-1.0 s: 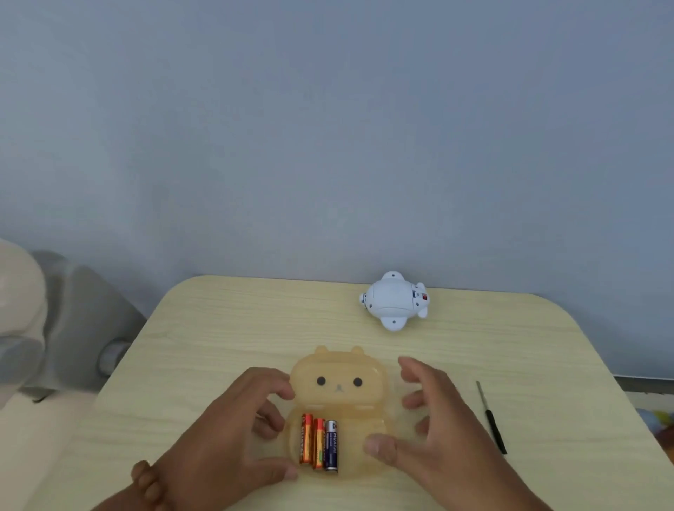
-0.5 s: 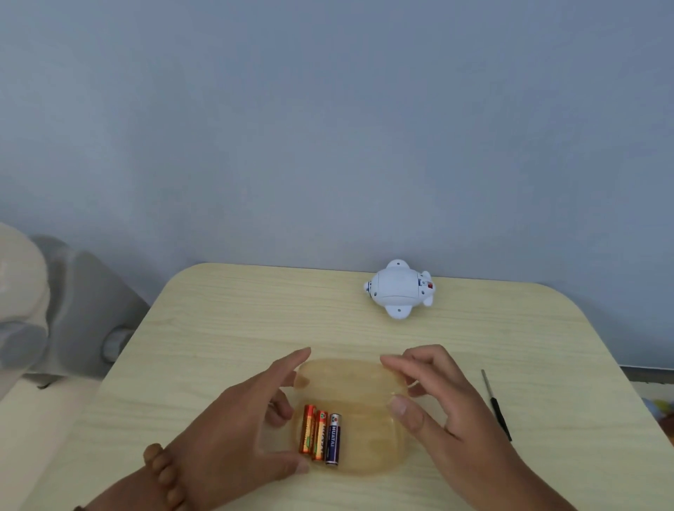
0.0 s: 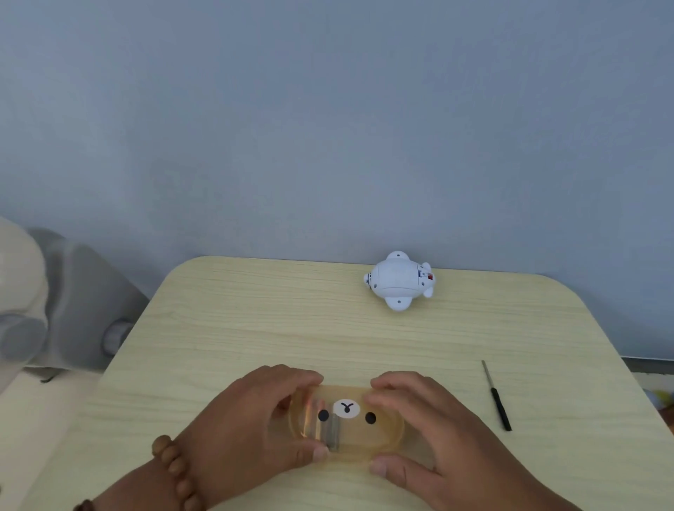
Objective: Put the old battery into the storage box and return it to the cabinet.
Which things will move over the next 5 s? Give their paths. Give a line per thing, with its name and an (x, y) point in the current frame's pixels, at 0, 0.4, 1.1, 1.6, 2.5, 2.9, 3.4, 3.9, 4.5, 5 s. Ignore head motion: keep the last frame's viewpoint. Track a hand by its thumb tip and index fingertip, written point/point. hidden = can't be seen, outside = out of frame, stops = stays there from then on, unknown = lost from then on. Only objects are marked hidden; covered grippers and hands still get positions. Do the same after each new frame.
translucent yellow bear-face storage box: (347, 421) (346, 422) (348, 434) (335, 404) hidden hidden hidden hidden hidden hidden
small black-handled screwdriver: (497, 397) (497, 397) (497, 397) (502, 384) hidden hidden hidden hidden hidden hidden
right hand: (369, 466)/(360, 395) (345, 457)/(343, 372) (456, 400)/(490, 380) (494, 395)/(503, 398) unknown

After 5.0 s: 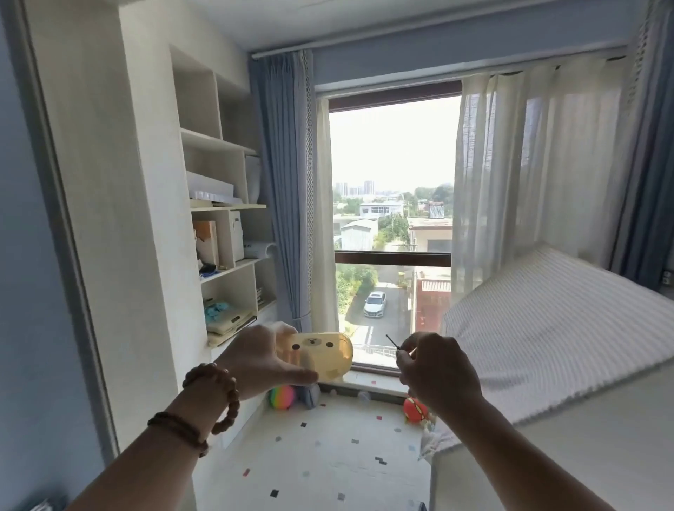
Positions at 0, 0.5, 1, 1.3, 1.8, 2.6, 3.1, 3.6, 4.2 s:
translucent yellow bear-face storage box: (315, 356) (300, 304) (286, 270) (283, 263) (281, 253) (259, 247) (252, 252) (246, 255) (243, 258)
small black-handled screwdriver: (401, 351) (352, 302) (322, 274) (315, 264) (307, 251) (273, 245) (257, 250) (251, 254) (251, 255)
left hand: (320, 377)/(301, 331) (302, 314)/(291, 290) (287, 276)/(281, 263) (285, 268)/(278, 259) (284, 256)/(277, 250) (264, 250)/(255, 248) (257, 254)/(249, 253) (251, 258)/(245, 256) (246, 260)/(241, 258)
right hand: (399, 352)/(399, 355) (351, 303)/(350, 307) (322, 275)/(322, 278) (315, 265)/(315, 268) (308, 252)/(306, 254) (275, 245)/(275, 250) (257, 250)/(256, 253) (251, 253)/(251, 257) (250, 254)/(249, 256)

